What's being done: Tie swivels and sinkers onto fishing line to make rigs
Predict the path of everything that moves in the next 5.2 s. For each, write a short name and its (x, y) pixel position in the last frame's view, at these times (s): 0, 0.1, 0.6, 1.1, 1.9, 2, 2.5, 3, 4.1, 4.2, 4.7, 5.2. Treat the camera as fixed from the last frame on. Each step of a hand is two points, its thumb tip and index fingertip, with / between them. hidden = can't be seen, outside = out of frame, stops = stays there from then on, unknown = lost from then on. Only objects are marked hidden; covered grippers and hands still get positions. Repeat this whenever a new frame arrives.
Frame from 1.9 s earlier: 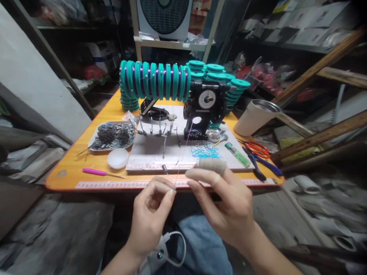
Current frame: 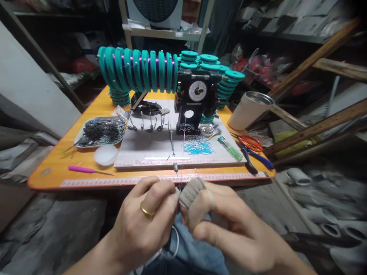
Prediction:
fishing line rig with sinker and swivel: (176, 171) (172, 171) (155, 153) (167, 168) (165, 164) (159, 166) (166, 161) (177, 167) (176, 168) (175, 169) (172, 158) (175, 167)
left hand: (167, 200)/(184, 205) (164, 200)/(182, 205) (152, 198)/(170, 198) (161, 188)/(159, 198) (159, 193)/(164, 201) (155, 191)/(163, 195) (154, 184)/(160, 182) (167, 188)/(162, 197) (169, 190)/(164, 199) (169, 189)/(163, 200) (163, 194)/(170, 201) (165, 191)/(163, 201)
right hand: (192, 229)/(200, 244) (189, 222)/(195, 237) (144, 155)/(152, 167) (165, 196)/(160, 188) unknown

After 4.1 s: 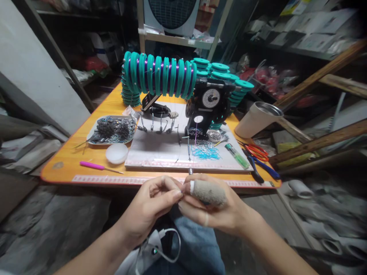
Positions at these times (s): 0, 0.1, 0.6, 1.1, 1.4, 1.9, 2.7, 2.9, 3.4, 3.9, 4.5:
fishing line rig with sinker and swivel: (190, 172) (190, 173) (187, 161) (190, 171) (189, 161) (189, 173) (190, 173) (190, 161) (170, 171) (179, 172) (182, 164)
left hand: (185, 193)/(178, 201) (184, 191)/(176, 202) (177, 197)/(184, 203) (178, 194)/(177, 203) (175, 201)/(188, 204) (181, 193)/(176, 204) (182, 193)/(175, 204) (176, 194)/(178, 200) (173, 193)/(171, 203) (169, 196)/(175, 202) (165, 197)/(176, 197)
right hand: (184, 201)/(188, 207) (183, 202)/(183, 202) (184, 176)/(176, 177) (183, 198)/(178, 199) (180, 170)/(174, 176) (179, 207)/(179, 204) (177, 206)/(180, 202) (182, 188)/(175, 190) (182, 193)/(180, 190) (194, 206)/(180, 203) (180, 177)/(170, 172)

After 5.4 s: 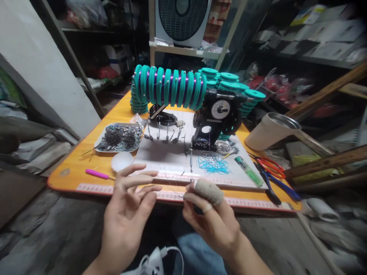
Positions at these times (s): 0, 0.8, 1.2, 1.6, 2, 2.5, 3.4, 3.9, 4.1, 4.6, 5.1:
fishing line rig with sinker and swivel: (191, 179) (184, 180) (186, 180) (184, 181) (185, 183) (183, 183) (184, 185) (178, 183) (168, 188) (158, 180) (168, 184)
pink-handled needle tool: (102, 176) (102, 176) (102, 176) (102, 176) (102, 176) (102, 176) (102, 176) (102, 176) (102, 176) (93, 173) hidden
left hand: (154, 193)/(155, 188) (176, 199)/(181, 198) (174, 202)/(179, 199) (176, 201)/(178, 190) (170, 200)/(175, 199) (151, 210)/(166, 202) (159, 207)/(169, 210) (159, 209)/(160, 218) (145, 205)/(142, 210) (115, 192)/(119, 179) (146, 212)/(149, 211)
right hand: (188, 202)/(182, 195) (184, 199)/(179, 197) (184, 201)/(178, 199) (181, 201)/(174, 194) (182, 201)/(176, 195) (179, 201)/(173, 195) (184, 208)/(176, 206) (170, 219)/(161, 224) (158, 217)/(149, 221) (148, 207)/(138, 210) (164, 206)/(158, 205)

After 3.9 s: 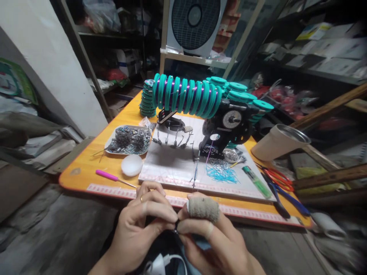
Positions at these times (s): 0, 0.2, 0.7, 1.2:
fishing line rig with sinker and swivel: (193, 191) (183, 195) (172, 187) (181, 190)
pink-handled needle tool: (112, 178) (112, 178) (104, 174) hidden
left hand: (173, 216)/(175, 225) (159, 211)/(158, 216) (124, 195)/(129, 182) (157, 218)/(163, 217)
right hand: (185, 227)/(178, 232) (173, 224)/(166, 228) (162, 213)/(153, 215) (177, 214)/(173, 212)

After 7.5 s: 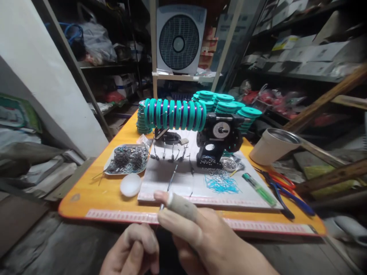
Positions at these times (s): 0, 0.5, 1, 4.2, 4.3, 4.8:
fishing line rig with sinker and swivel: (163, 203) hidden hidden (167, 195) stops
red-handled scissors: (279, 180) (279, 180) (279, 180) (279, 180) (279, 180) (285, 171)
right hand: (184, 237)/(153, 213) (179, 180)/(165, 165) (179, 177)/(166, 180) (274, 174)/(274, 170) (276, 175)/(277, 169) (281, 173)/(285, 164)

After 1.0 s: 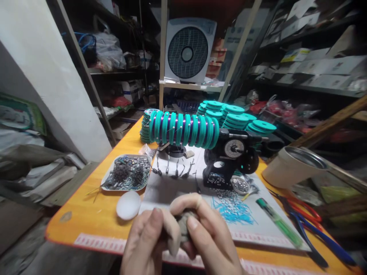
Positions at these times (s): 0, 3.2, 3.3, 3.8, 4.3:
red-handled scissors: (300, 209) (300, 209) (300, 209) (312, 201) outside
right hand: (188, 214)/(171, 214) (298, 205)/(297, 198) (300, 205)/(301, 198) (306, 203)/(310, 193) outside

